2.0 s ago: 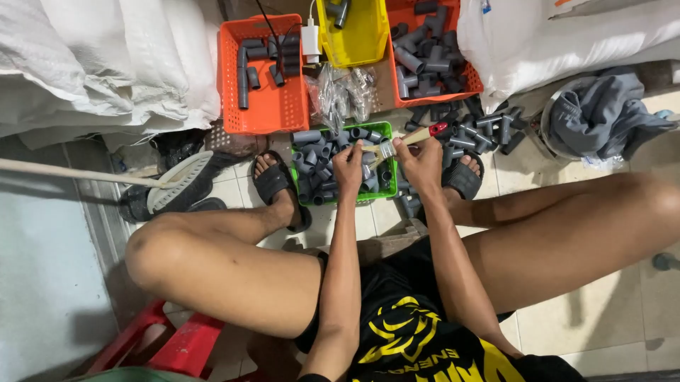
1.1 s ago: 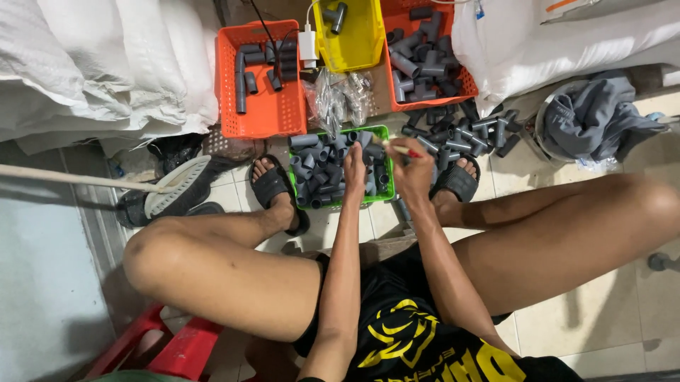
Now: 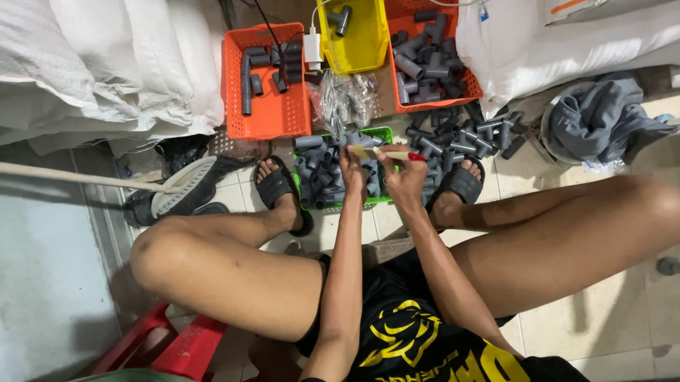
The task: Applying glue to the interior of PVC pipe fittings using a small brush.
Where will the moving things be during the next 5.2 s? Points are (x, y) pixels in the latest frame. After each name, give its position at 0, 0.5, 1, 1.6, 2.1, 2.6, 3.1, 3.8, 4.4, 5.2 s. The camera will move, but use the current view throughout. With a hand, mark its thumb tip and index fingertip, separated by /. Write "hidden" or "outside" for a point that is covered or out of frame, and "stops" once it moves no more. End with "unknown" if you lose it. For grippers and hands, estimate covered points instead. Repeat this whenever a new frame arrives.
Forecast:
wooden paintbrush with red handle tip: (387, 155) (394, 149) (400, 148) (397, 147) (408, 147) (416, 144) (410, 146) (398, 151) stops
left hand: (351, 147)/(355, 142) (359, 142)/(360, 141) (356, 144)/(361, 140) (356, 145)/(363, 147) (347, 137)/(340, 130) (343, 139)/(340, 136) (346, 134)/(339, 133) (350, 129)/(339, 128) (364, 143)/(358, 140) (346, 141)/(360, 129)
right hand: (378, 150)/(379, 151) (387, 147)/(385, 146) (394, 146)/(393, 144) (390, 144)/(393, 142) (393, 141)/(399, 141) (410, 137)/(413, 141) (397, 138)/(404, 135) (389, 147)/(395, 145) (391, 147)/(397, 149) (393, 144)/(397, 145)

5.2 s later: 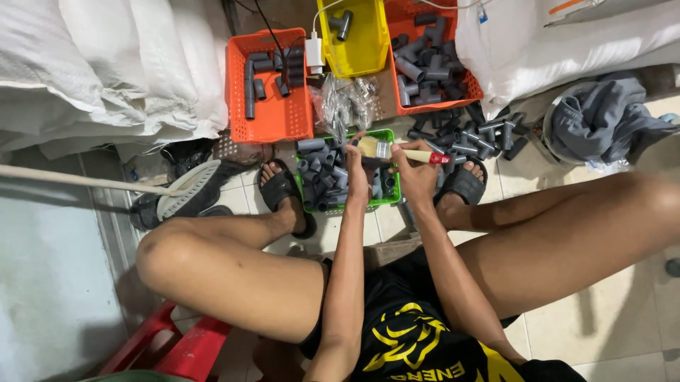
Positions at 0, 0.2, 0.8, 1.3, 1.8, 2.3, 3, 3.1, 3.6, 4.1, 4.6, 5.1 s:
wooden paintbrush with red handle tip: (402, 153) (407, 152) (417, 149) (418, 146) (408, 151) (419, 146) (414, 148) (411, 148) (411, 152) (404, 152) (390, 154) (390, 159)
gray PVC tee fitting: (365, 156) (364, 150) (364, 147) (369, 148) (372, 162) (364, 156) (358, 152) (358, 151) (358, 148) (352, 148) (354, 150) (361, 155)
left hand: (346, 143)/(360, 131) (351, 141)/(365, 128) (364, 148)/(351, 136) (373, 147)/(349, 135) (390, 161)/(373, 144) (381, 158)/(363, 141) (352, 147)/(351, 145) (354, 148)/(351, 145) (358, 148)/(355, 137) (347, 146)/(346, 141) (357, 143)/(350, 146) (359, 144)/(360, 147)
right hand: (393, 145)/(397, 146) (400, 143)/(404, 147) (410, 140)/(412, 143) (408, 138)/(412, 137) (398, 146)/(403, 145) (409, 140)/(414, 145) (401, 143)/(405, 145) (400, 144)/(405, 143) (399, 145)/(403, 149) (396, 147)/(403, 150) (381, 153)/(385, 155) (383, 153)/(386, 159)

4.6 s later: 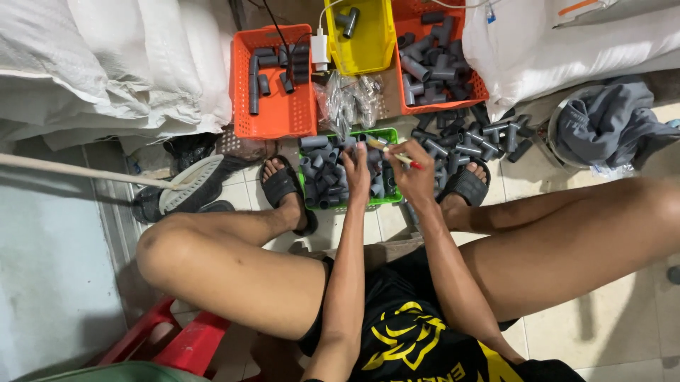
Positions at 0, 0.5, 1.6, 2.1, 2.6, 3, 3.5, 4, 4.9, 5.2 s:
wooden paintbrush with red handle tip: (394, 154) (395, 159) (403, 152) (405, 149) (410, 148) (418, 150) (409, 153) (400, 151) (394, 151) (415, 143)
left hand: (361, 142)/(354, 144) (363, 143)/(364, 145) (354, 140)/(357, 135) (353, 137)/(356, 129) (361, 141)/(353, 141) (354, 139)/(344, 130) (344, 145)/(339, 135) (345, 138)/(340, 134) (352, 145)/(354, 139) (352, 142)/(357, 136)
right hand: (386, 152)/(390, 154) (387, 152)/(390, 158) (395, 145)/(400, 148) (398, 141)/(403, 143) (402, 140)/(407, 142) (410, 140)/(414, 144) (402, 144)/(406, 147) (391, 145)/(396, 147) (380, 151)/(383, 147) (404, 138)/(406, 139)

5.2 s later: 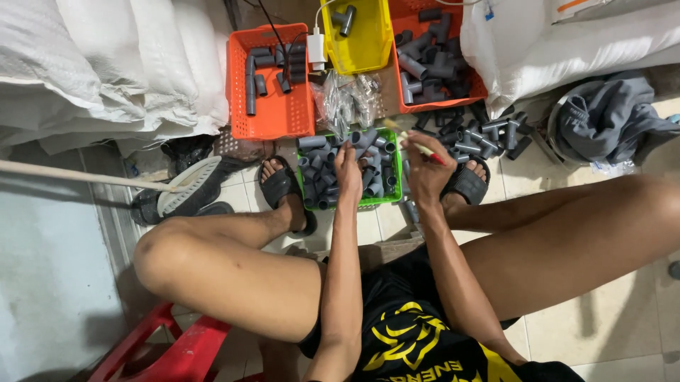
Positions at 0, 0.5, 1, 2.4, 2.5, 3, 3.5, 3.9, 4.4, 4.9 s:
wooden paintbrush with red handle tip: (414, 143) (396, 153) (411, 145) (416, 146) (410, 148) (405, 153) (416, 148) (416, 148) (400, 151) (390, 156)
gray PVC tee fitting: (363, 142) (361, 134) (370, 134) (363, 147) (368, 148) (359, 145) (355, 138) (364, 141) (348, 149) (356, 143)
left hand: (351, 142)/(356, 136) (353, 144)/(354, 133) (368, 145)/(365, 134) (375, 152)/(360, 140) (385, 150)/(368, 135) (346, 138)/(351, 134) (358, 134)/(349, 141) (372, 141)/(355, 145) (331, 140)/(346, 131) (352, 138)/(353, 142)
right hand: (403, 138)/(405, 140) (380, 150)/(385, 144) (399, 141)/(403, 138) (401, 141)/(408, 137) (394, 143)/(403, 138) (388, 150)/(394, 148) (405, 140)/(409, 139) (407, 144)/(411, 144) (388, 146)/(393, 146) (376, 157)/(377, 156)

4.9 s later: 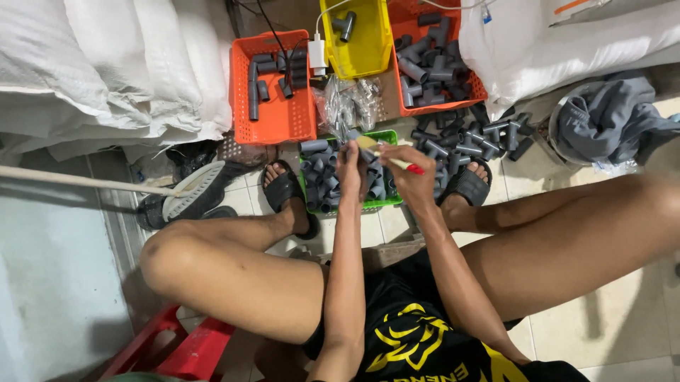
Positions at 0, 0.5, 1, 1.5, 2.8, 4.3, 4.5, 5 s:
wooden paintbrush with red handle tip: (390, 157) (404, 149) (397, 150) (397, 153) (401, 156) (395, 161) (397, 155) (401, 155)
gray PVC tee fitting: (357, 144) (361, 153) (367, 153) (362, 154) (373, 149) (368, 154) stops
left hand: (353, 140)/(354, 144) (349, 142)/(360, 139) (354, 140)/(363, 132) (347, 143)/(354, 136) (363, 141)/(371, 139) (344, 146)/(359, 144) (361, 136)/(367, 138) (358, 141)/(373, 156)
right hand: (376, 157)/(377, 157) (390, 149)/(396, 143) (391, 151)/(389, 149) (384, 152)/(386, 147) (387, 156)/(391, 151) (384, 162)/(385, 158) (388, 153)/(389, 150) (387, 153)/(393, 150)

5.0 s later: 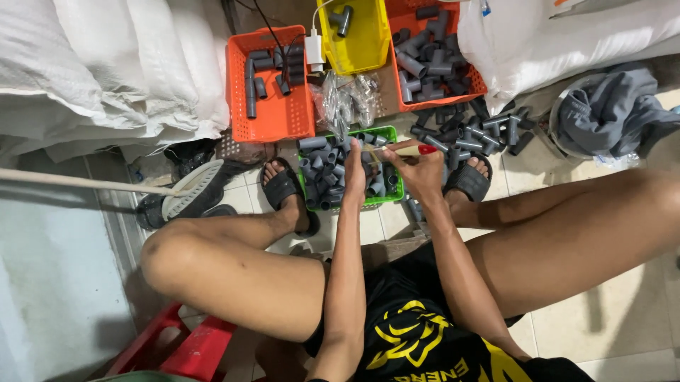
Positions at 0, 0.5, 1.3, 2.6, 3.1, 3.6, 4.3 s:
wooden paintbrush with red handle tip: (397, 153) (411, 146) (385, 162) (400, 151) (388, 155) (399, 151) (377, 171)
gray PVC tee fitting: (362, 152) (359, 142) (344, 157) (359, 154) (356, 152) (362, 162) (352, 158)
left hand: (354, 138)/(370, 154) (348, 139)/(359, 132) (352, 142)/(345, 149) (359, 147)/(358, 146) (352, 143)/(362, 157) (353, 144)/(365, 162) (343, 148)/(348, 157)
right hand: (384, 151)/(389, 148) (408, 138)/(412, 144) (373, 163)/(375, 160) (391, 146)/(397, 148) (378, 150)/(385, 152) (390, 146)/(395, 147) (366, 186)/(374, 171)

